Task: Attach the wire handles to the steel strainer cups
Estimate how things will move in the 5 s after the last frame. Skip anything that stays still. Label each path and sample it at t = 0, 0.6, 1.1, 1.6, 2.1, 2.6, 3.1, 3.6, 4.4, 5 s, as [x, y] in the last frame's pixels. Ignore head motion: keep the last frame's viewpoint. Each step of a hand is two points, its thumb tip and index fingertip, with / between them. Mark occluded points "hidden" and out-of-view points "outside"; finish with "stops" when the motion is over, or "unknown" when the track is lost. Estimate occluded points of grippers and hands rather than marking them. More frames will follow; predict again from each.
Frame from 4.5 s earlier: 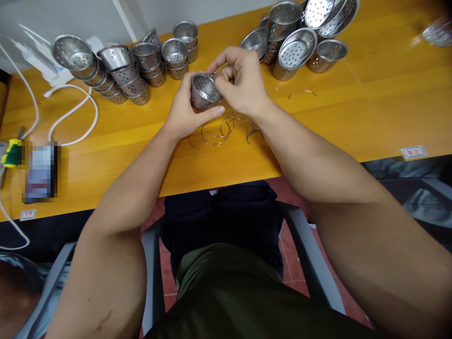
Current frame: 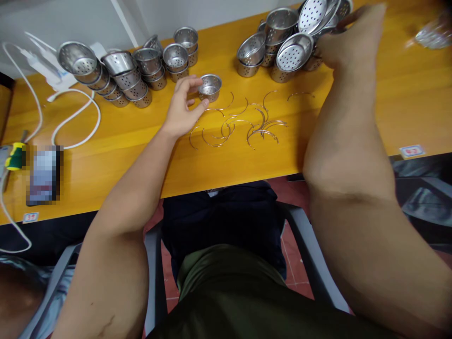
small steel strainer cup: [209, 88] [201, 93] [203, 77] [205, 80] [202, 79] [202, 80] [200, 81] [203, 85] [204, 85] [213, 102]
left hand: [213, 99]/[208, 81] [207, 103]/[198, 101] [217, 98]/[205, 91] [216, 103]/[204, 62] [216, 96]/[200, 64] [218, 101]/[217, 71] [215, 99]/[210, 68] [212, 108]/[208, 69] [213, 111]/[198, 66] [218, 127]/[216, 95]
right hand: [323, 35]/[338, 24] [238, 105]/[231, 107] [233, 113]/[230, 110] [232, 116]/[229, 111] [237, 110]/[232, 109] [233, 115]/[232, 109] [235, 85]/[231, 84] [218, 65]/[224, 67] [224, 69]/[230, 49] [233, 78]/[226, 54]

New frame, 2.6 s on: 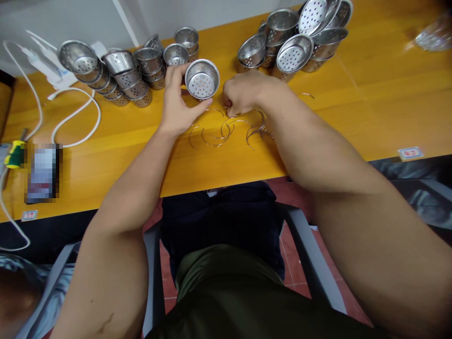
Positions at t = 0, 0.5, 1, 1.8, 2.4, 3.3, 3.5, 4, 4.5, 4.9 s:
small steel strainer cup: [202, 80] [200, 81] [202, 85] [204, 85] [213, 102] [212, 100] [208, 95] stops
curved wire handle: hidden [230, 71] [228, 70] [236, 66] [222, 73] [221, 77] [226, 72] [210, 97] [210, 98] [209, 101]
left hand: [217, 101]/[217, 71] [215, 100]/[210, 68] [211, 108]/[208, 69] [213, 111]/[198, 66] [218, 127]/[216, 95] [216, 123]/[212, 87] [215, 116]/[208, 86] [218, 120]/[208, 91] [220, 118]/[208, 91] [217, 116]/[209, 84]
right hand: [232, 115]/[232, 109] [235, 85]/[231, 85] [218, 66]/[224, 67] [224, 70]/[230, 50] [233, 78]/[226, 55] [215, 81]/[217, 84] [219, 73]/[221, 76] [212, 89]/[214, 89] [218, 90]/[215, 93] [214, 93]/[208, 84]

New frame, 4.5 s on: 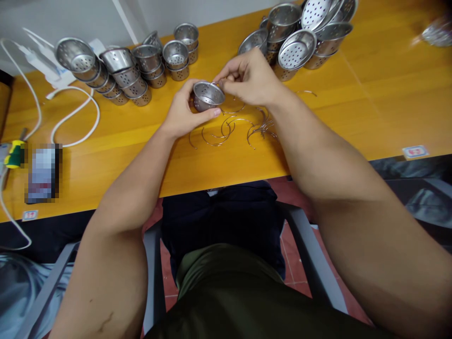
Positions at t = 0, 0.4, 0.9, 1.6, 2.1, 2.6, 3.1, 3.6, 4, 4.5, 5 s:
small steel strainer cup: [208, 96] [208, 97] [210, 99] [203, 98] [202, 98] [202, 97] [194, 88] [214, 78] [229, 71] hidden hidden
curved wire handle: [210, 96] [210, 99] [213, 97] [206, 97] [205, 97] [205, 96] [198, 71] [217, 65] hidden hidden hidden
left hand: [220, 117]/[208, 89] [217, 115]/[209, 82] [224, 117]/[214, 90] [214, 116]/[206, 84] [211, 118]/[205, 84] [209, 118]/[204, 82] [206, 100]/[196, 69] [199, 101]/[182, 70] [202, 93]/[188, 74] [208, 98]/[191, 76] [208, 100]/[193, 80]
right hand: [219, 88]/[215, 91] [214, 91]/[208, 81] [197, 83]/[210, 88] [208, 106]/[216, 98] [204, 108]/[215, 97] [205, 105]/[215, 99] [207, 101]/[210, 81] [218, 90]/[221, 83] [236, 83]/[232, 64] unknown

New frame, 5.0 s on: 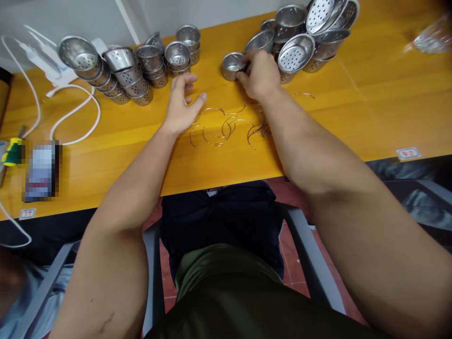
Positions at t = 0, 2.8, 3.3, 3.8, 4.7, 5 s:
perforated steel strainer cup: [177, 56] hidden hidden [186, 73] [193, 75] [196, 80]
curved wire handle: hidden hidden [232, 117] [237, 72] [233, 60] [236, 56]

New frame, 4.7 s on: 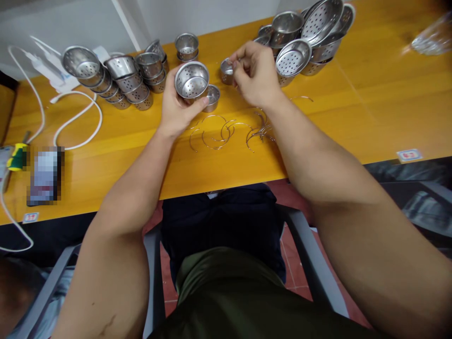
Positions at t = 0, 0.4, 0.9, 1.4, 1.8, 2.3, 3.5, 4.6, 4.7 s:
perforated steel strainer cup: [191, 82] [195, 86] [194, 85] [200, 88] [206, 93] [205, 94] [201, 95] stops
curved wire handle: [232, 66] [234, 62] [233, 57] [221, 61] [213, 79] [208, 96] [204, 101] stops
left hand: [201, 110]/[183, 70] [208, 113]/[188, 72] [200, 111]/[184, 71] [207, 116]/[192, 76] [214, 115]/[205, 79] [217, 118]/[206, 79] [216, 118]/[205, 82] [215, 112]/[206, 77] [215, 113]/[205, 77]
right hand: [225, 64]/[229, 66] [226, 67]/[229, 67] [225, 59]/[231, 64] [204, 83]/[207, 82] [211, 79]/[210, 83] [213, 87]/[206, 80] [214, 105]/[216, 100] [206, 108]/[213, 100] [210, 108]/[213, 102]

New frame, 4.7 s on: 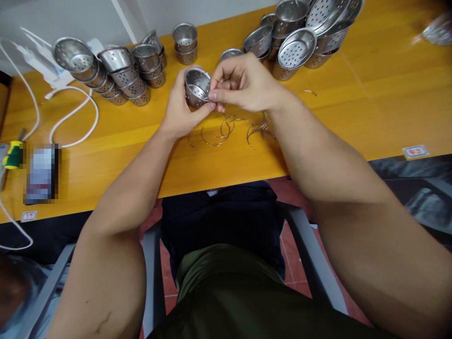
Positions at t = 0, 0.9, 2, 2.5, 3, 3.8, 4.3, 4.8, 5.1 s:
perforated steel strainer cup: [198, 88] [193, 81] [257, 63] [263, 63] stops
small steel strainer cup: hidden hidden [207, 92] [200, 92] [199, 92] [198, 93] [200, 85] stops
curved wire handle: hidden hidden hidden [233, 124] [232, 123] [229, 82] [231, 75] [236, 57] [226, 63]
left hand: [214, 109]/[204, 70] [207, 96]/[187, 63] [205, 105]/[200, 88] [206, 102]/[192, 96] [205, 102]/[195, 96] [206, 104]/[191, 79] [210, 106]/[204, 73] [212, 101]/[196, 76] [214, 103]/[199, 80]
right hand: [208, 103]/[212, 96] [207, 95]/[204, 86] [247, 73]/[246, 73] [242, 126]/[244, 117] [232, 128]/[238, 113] [221, 79]/[234, 79] [226, 65]/[241, 67] [227, 48]/[237, 57] [218, 67]/[223, 64]

